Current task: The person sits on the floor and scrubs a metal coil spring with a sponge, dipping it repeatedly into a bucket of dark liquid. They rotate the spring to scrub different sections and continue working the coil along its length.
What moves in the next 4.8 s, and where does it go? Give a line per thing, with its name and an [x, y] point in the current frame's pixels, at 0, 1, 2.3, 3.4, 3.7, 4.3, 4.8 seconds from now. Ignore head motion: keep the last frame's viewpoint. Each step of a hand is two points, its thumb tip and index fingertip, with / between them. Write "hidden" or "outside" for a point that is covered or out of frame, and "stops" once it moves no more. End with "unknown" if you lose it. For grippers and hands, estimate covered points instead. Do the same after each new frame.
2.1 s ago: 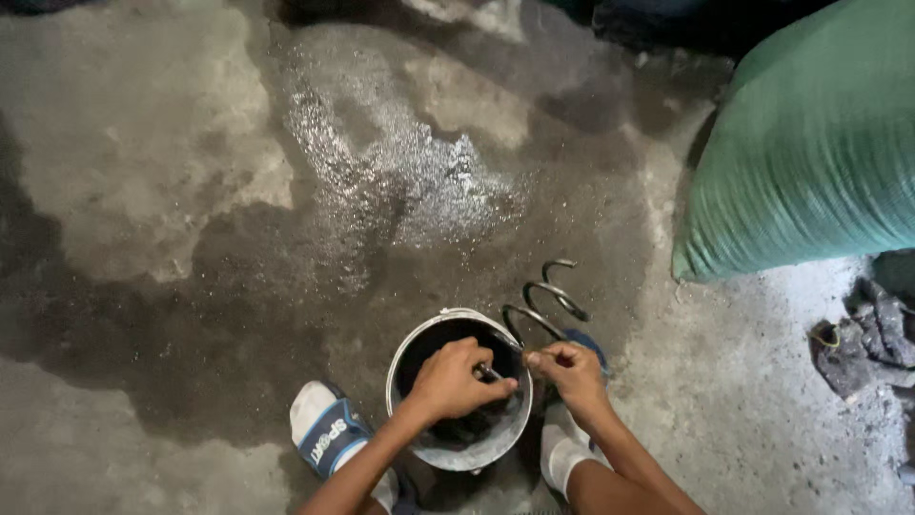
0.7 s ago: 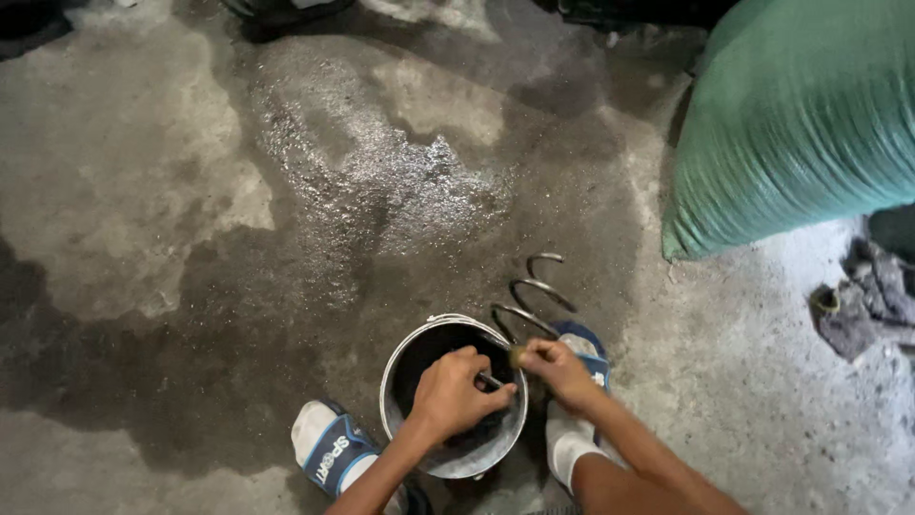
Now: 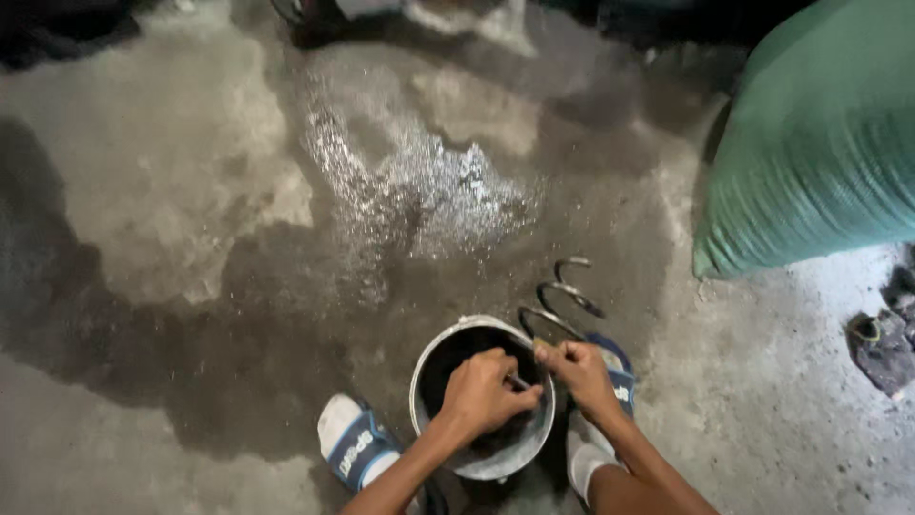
small yellow sponge: [540, 346] [547, 354] hidden [575, 360] [560, 356] stops
left hand: [537, 395]/[508, 384] [532, 388]/[495, 379] [532, 387]/[500, 371] [532, 399]/[494, 390] [524, 397]/[484, 389] [519, 398]/[480, 390] [517, 398]/[474, 391]
right hand: [544, 354]/[563, 373] [544, 354]/[551, 368] [557, 357]/[555, 356] [552, 370]/[545, 359] [537, 361]/[533, 362] stops

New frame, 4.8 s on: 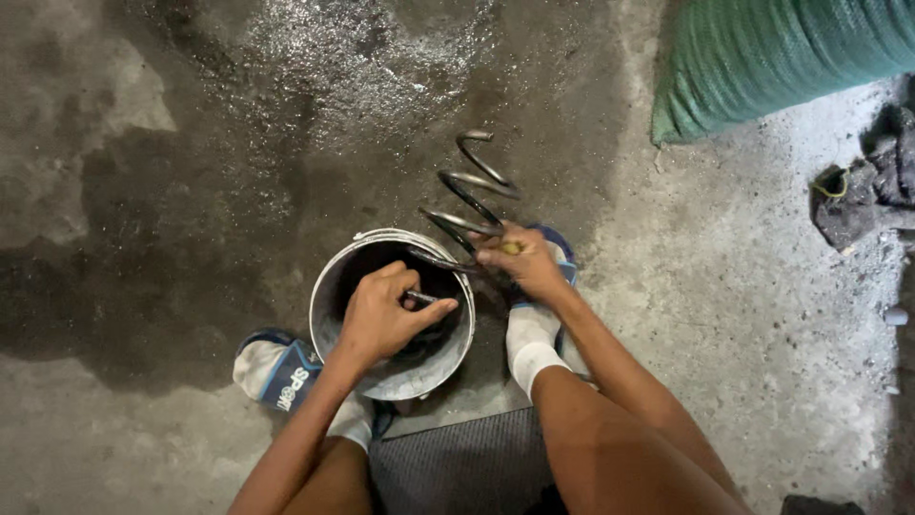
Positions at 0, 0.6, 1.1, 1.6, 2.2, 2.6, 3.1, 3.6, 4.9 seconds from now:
black metal coil spring: [448, 235] [432, 220] [432, 220] [432, 220] [471, 221] [494, 220] [506, 218] [470, 235] [482, 237]
small yellow sponge: [509, 248] [473, 320] [282, 269] [305, 277] [334, 281] [381, 312] [407, 314] hidden [463, 235]
left hand: [450, 306]/[404, 302] [455, 326]/[450, 313] [277, 289]/[269, 267] [294, 299]/[297, 284] [325, 300]/[327, 285] [370, 318]/[372, 306] [401, 326]/[398, 309] [399, 255]/[393, 256] [456, 243]/[454, 220]
right hand: [484, 256]/[479, 252] [447, 335]/[459, 317] [359, 303]/[360, 285] [405, 287]/[400, 282] [546, 241]/[538, 235] [563, 244]/[554, 231] [557, 253]/[550, 246] [515, 240]/[483, 264] [478, 284]/[476, 262]

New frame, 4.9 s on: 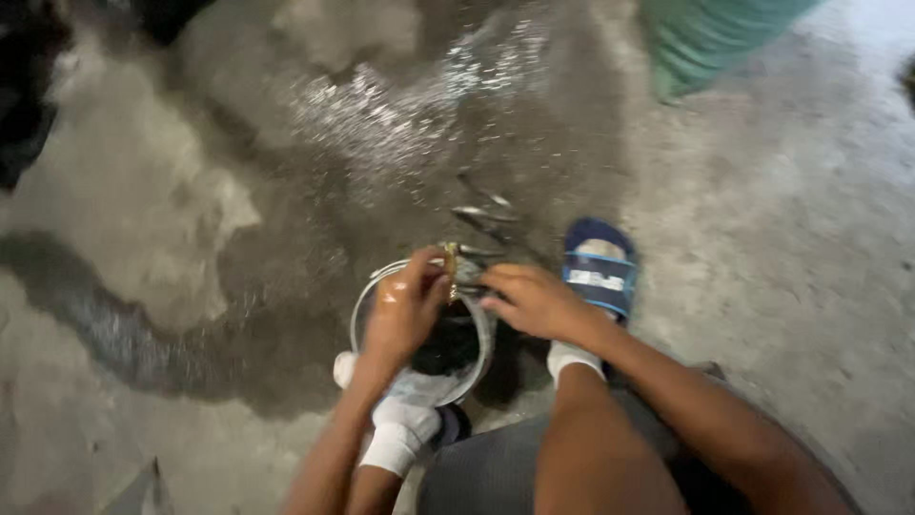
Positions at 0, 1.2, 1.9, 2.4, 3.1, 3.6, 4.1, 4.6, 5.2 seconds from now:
black metal coil spring: [469, 260] [482, 249] [477, 240] [467, 236] [468, 244] stops
small yellow sponge: [450, 263] [459, 253] [462, 258] [468, 260] [481, 263] [483, 266] [482, 259] [489, 267] [489, 254]
left hand: [445, 273]/[439, 251] [466, 265]/[446, 250] [504, 300]/[457, 260] [508, 302]/[454, 260] [511, 308]/[463, 264] [506, 316]/[462, 266] [512, 308]/[476, 260] [488, 312]/[477, 272] [474, 289]/[451, 285]
right hand: [485, 305]/[480, 283] [513, 273]/[510, 262] [512, 266]/[507, 262] [504, 265]/[497, 260] [501, 275]/[490, 262] [505, 279]/[493, 265] [506, 280]/[491, 263] [501, 268]/[486, 265] [504, 269]/[501, 258]

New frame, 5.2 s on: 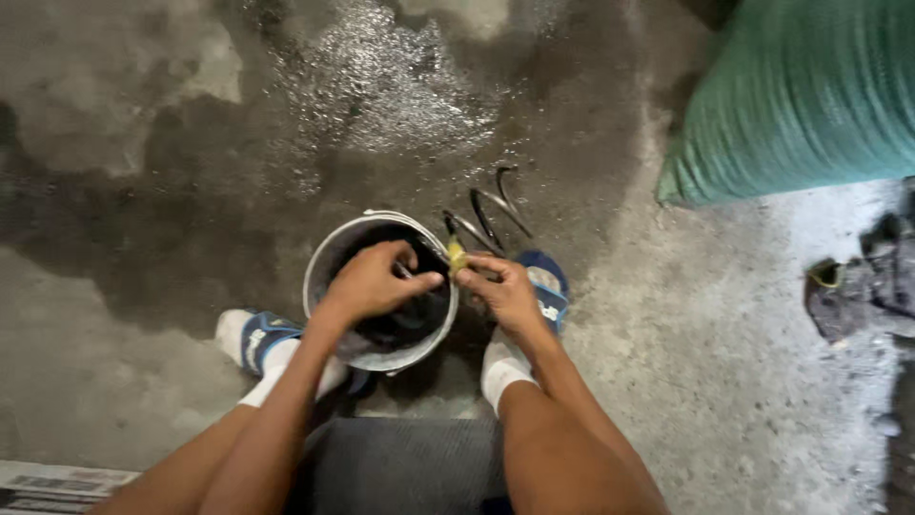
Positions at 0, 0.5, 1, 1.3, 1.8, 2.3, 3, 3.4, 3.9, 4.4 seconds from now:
small yellow sponge: [456, 256] [466, 242] [462, 244] [467, 246] [446, 235] [458, 251] [462, 270] [458, 265] [437, 237] [476, 255]
left hand: [435, 280]/[411, 267] [448, 277]/[433, 265] [452, 279]/[437, 282] [452, 276]/[436, 281] [453, 279]/[434, 284] [455, 279]/[436, 287] [452, 277]/[431, 286] [449, 277]/[429, 286] [455, 273]/[435, 287] [439, 255]/[416, 257]
right hand: [465, 276]/[463, 266] [473, 259]/[469, 256] [475, 263]/[474, 262] [476, 262]/[473, 260] [475, 252]/[475, 255] [475, 253]/[473, 261] [472, 269]/[471, 265] [467, 267]/[468, 267] [468, 241]/[472, 262] [496, 252]/[478, 254]

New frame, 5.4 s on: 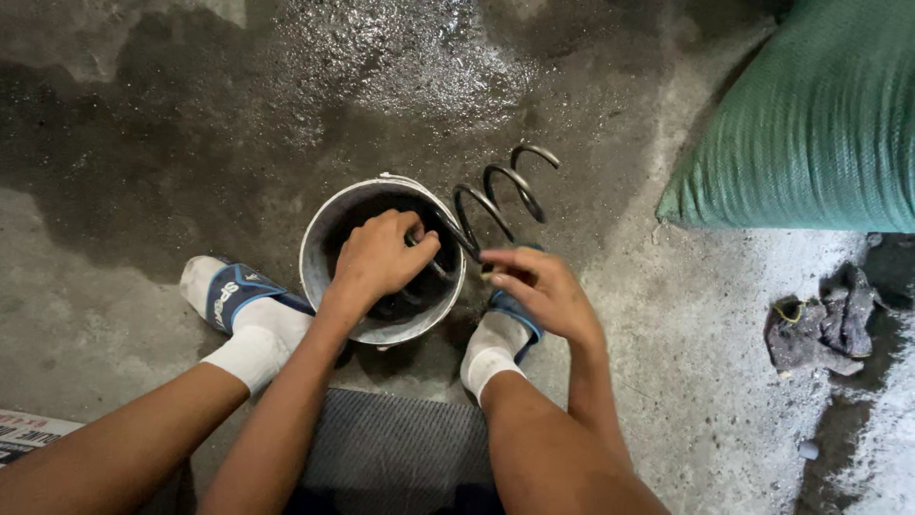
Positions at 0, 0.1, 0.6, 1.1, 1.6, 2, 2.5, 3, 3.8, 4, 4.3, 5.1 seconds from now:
small yellow sponge: [484, 258] [485, 259] [471, 257] [467, 246] [472, 264] [477, 274] hidden hidden hidden hidden [340, 173] [368, 198]
left hand: [432, 238]/[415, 240] [432, 239]/[415, 241] [430, 241]/[417, 241] [431, 240]/[419, 235] [432, 239]/[415, 239] [433, 241]/[415, 247] [429, 236]/[408, 245] [430, 237]/[411, 247] [462, 291]/[452, 257] [480, 282]/[484, 254] [353, 177]/[363, 174] [372, 205]/[362, 228]
right hand: [496, 277]/[484, 257] [488, 260]/[485, 238] [477, 253]/[471, 250] [475, 249]/[473, 259] [478, 255]/[474, 255] [481, 257]/[478, 262] [471, 254]/[481, 263] [471, 252]/[477, 263] [511, 258]/[486, 248] [511, 276]/[469, 253] [573, 227]/[527, 207] [521, 235]/[496, 230]

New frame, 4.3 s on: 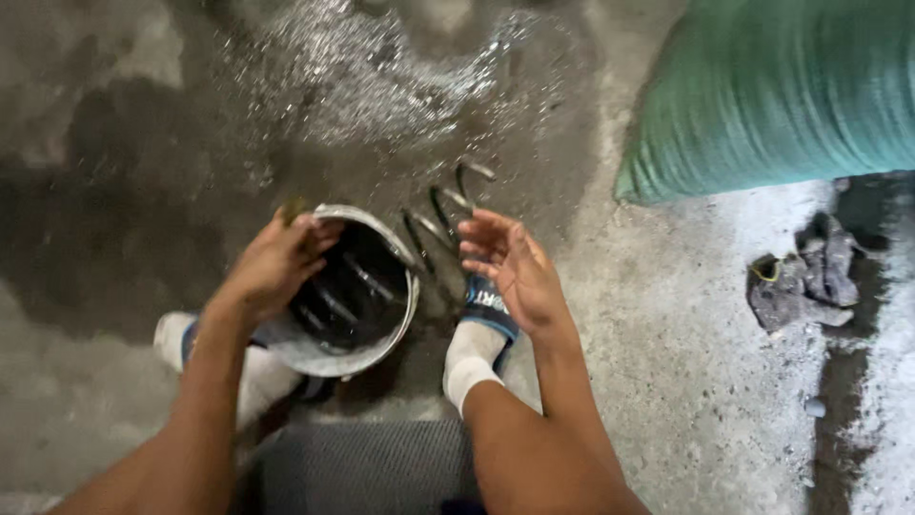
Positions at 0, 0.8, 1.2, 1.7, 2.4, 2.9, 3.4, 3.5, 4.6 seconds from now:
small yellow sponge: [293, 212] [324, 231] [410, 253] [317, 243] [362, 266] [402, 286] hidden hidden hidden
left hand: [306, 213]/[317, 209] [328, 237]/[325, 261] [411, 262]/[419, 271] [310, 253]/[318, 252] [345, 251]/[347, 259] [399, 291]/[417, 278] [341, 289]/[358, 277] [336, 291]/[352, 285] [326, 254]/[329, 249]
right hand: [522, 226]/[479, 214] [480, 242]/[457, 241] [484, 239]/[462, 238] [473, 253]/[457, 274] [444, 292]/[391, 289] [400, 302]/[389, 304] [387, 319]/[390, 328] [386, 321]/[388, 330] [395, 270]/[392, 269]

